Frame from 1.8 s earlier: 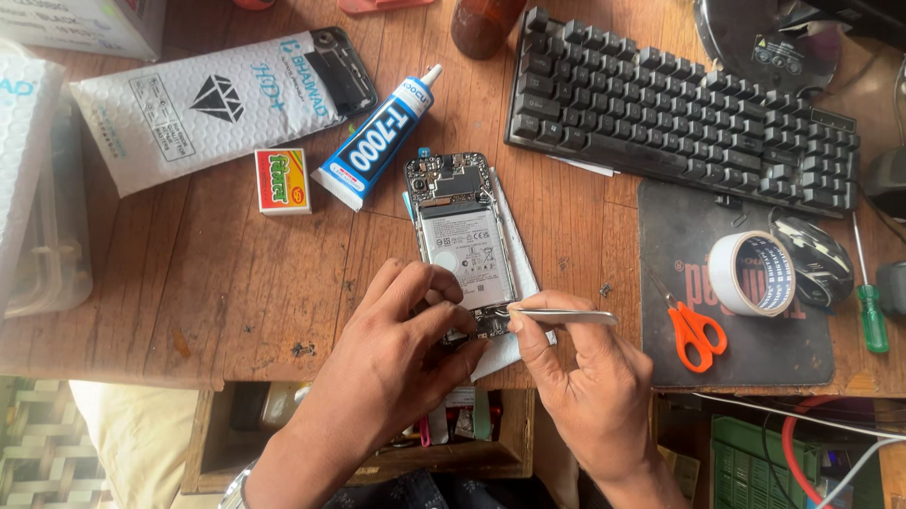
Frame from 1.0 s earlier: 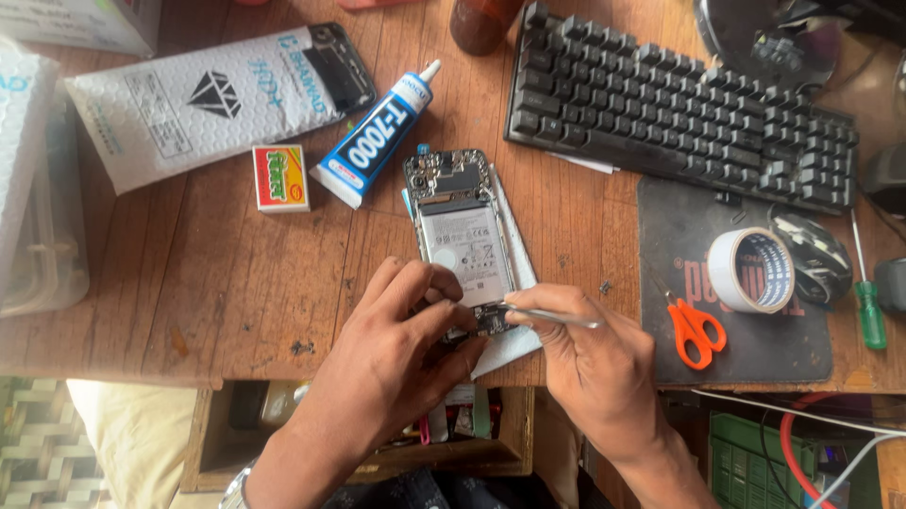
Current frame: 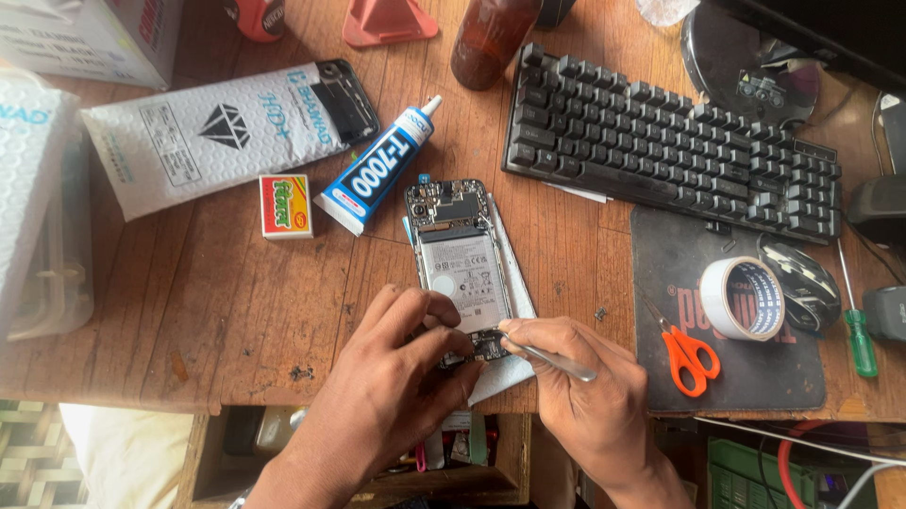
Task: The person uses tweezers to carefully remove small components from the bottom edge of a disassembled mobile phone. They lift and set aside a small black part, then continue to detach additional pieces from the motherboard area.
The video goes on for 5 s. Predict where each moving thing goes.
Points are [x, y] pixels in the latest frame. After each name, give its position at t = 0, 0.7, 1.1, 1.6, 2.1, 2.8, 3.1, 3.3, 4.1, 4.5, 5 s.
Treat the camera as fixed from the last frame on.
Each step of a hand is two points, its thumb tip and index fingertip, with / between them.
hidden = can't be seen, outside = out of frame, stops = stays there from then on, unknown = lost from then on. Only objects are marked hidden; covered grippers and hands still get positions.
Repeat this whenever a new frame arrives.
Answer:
metal tweezers: [546, 355] [541, 353] [547, 337] [551, 340] [551, 339] [551, 328] [548, 321] [552, 315] [564, 329] [559, 326] [555, 327]
left hand: [472, 375]/[463, 350] [476, 381]/[463, 355] [473, 382]/[460, 355] [478, 379]/[463, 352] [488, 350]/[482, 310] [484, 336]/[486, 310] [489, 342]/[481, 308] [490, 344]/[474, 315] [482, 339]/[472, 326] stops
right hand: [515, 344]/[518, 330] [508, 346]/[517, 326] [515, 338]/[518, 323] [518, 337]/[520, 325] [518, 338]/[521, 326] [522, 333]/[525, 324] [518, 330]/[524, 319] [519, 323]/[526, 311] [535, 331]/[542, 319] [532, 329]/[538, 317] [527, 330]/[529, 319]

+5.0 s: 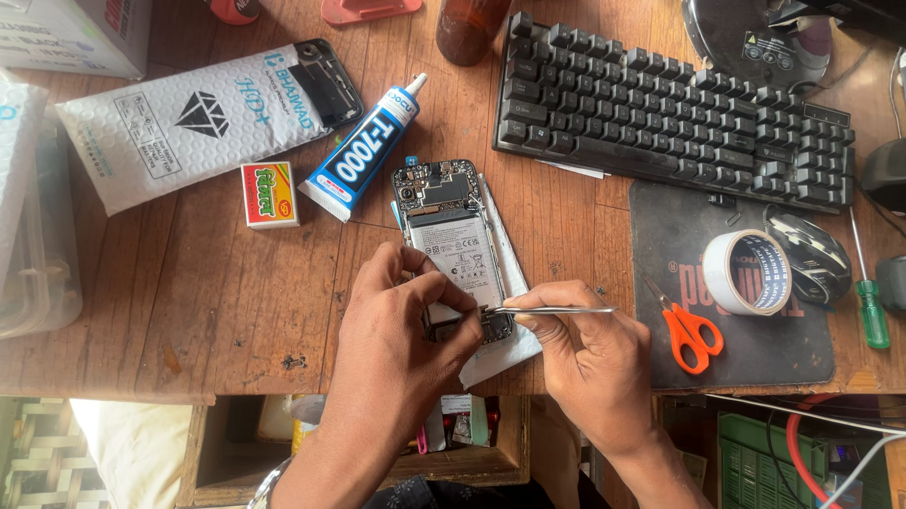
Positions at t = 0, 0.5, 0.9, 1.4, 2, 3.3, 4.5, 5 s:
metal tweezers: [549, 310] [551, 306] [551, 300] [548, 299] [548, 298] [575, 306] [565, 279] [565, 280]
left hand: [475, 327]/[463, 306] [477, 323]/[463, 310] [475, 326]/[461, 310] [473, 327]/[465, 311] [479, 336]/[468, 292] [474, 332]/[470, 285] [485, 321]/[466, 278] [476, 323]/[467, 300]
right hand: [521, 313]/[523, 302] [522, 311]/[527, 301] [520, 310]/[525, 295] [514, 307]/[522, 296] [511, 312]/[518, 300] [539, 313]/[545, 299] [530, 295]/[538, 282] [530, 297]/[533, 286]

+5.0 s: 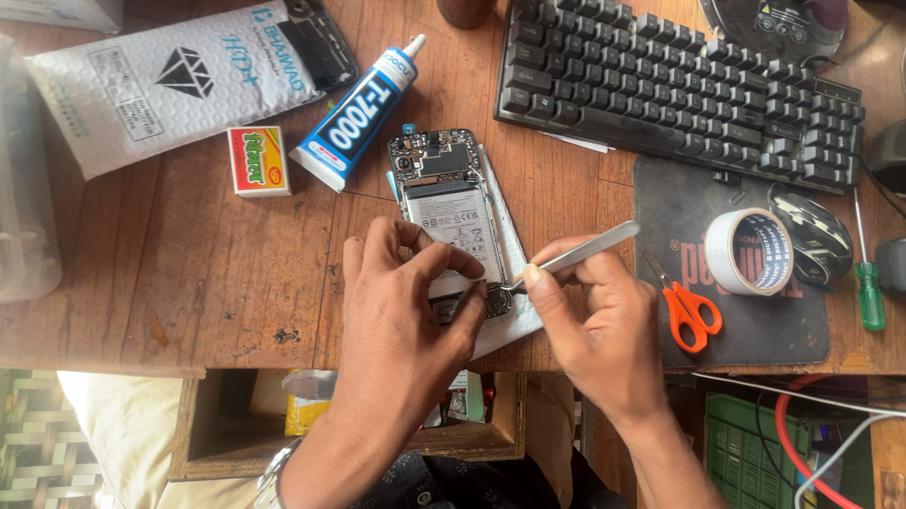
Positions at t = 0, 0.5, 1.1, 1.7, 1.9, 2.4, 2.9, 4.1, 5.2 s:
metal tweezers: [571, 257] [570, 261] [567, 262] [566, 268] [569, 283] [571, 288] [565, 290] [583, 281] [573, 254]
right hand: [534, 274]/[536, 264] [532, 276]/[532, 268] [527, 276]/[531, 266] [527, 283]/[530, 267] [530, 292]/[534, 276] [529, 295]/[534, 277] [530, 300]/[537, 278] [544, 289]/[550, 273] [533, 273]/[535, 260]

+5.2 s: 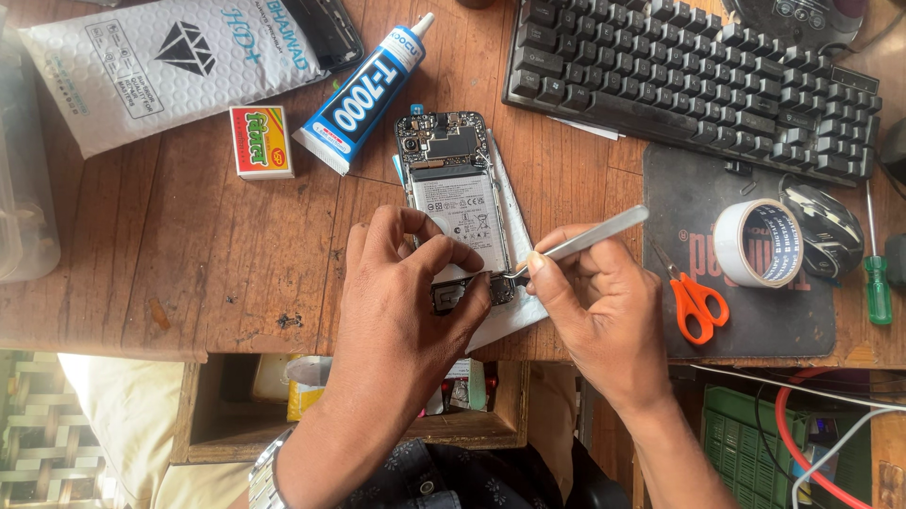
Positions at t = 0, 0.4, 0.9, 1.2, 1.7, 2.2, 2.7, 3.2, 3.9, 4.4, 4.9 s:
metal tweezers: [578, 245] [569, 238] [570, 238] [571, 239] [571, 240] [570, 241] [581, 258] stops

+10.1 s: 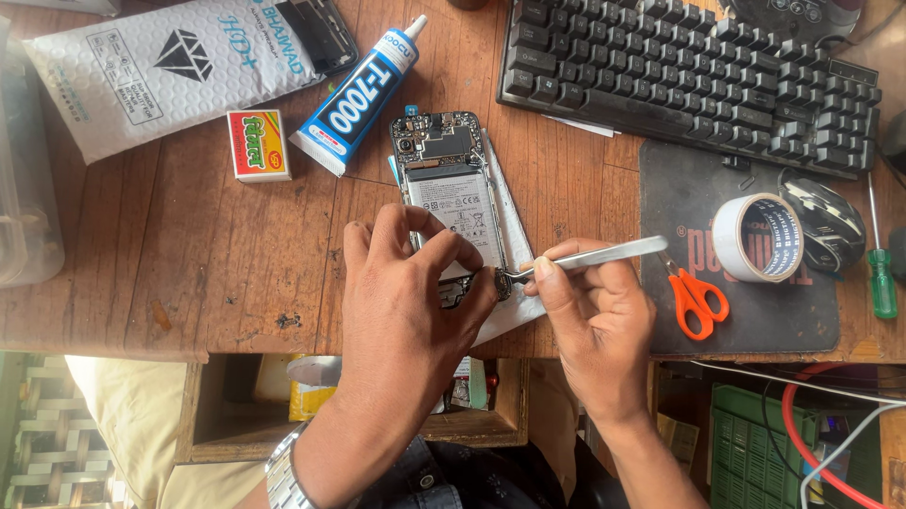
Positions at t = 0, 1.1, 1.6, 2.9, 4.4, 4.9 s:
left hand: [484, 282]/[470, 264] [487, 284]/[468, 268] [471, 287]/[469, 265] [473, 295]/[467, 270] stops

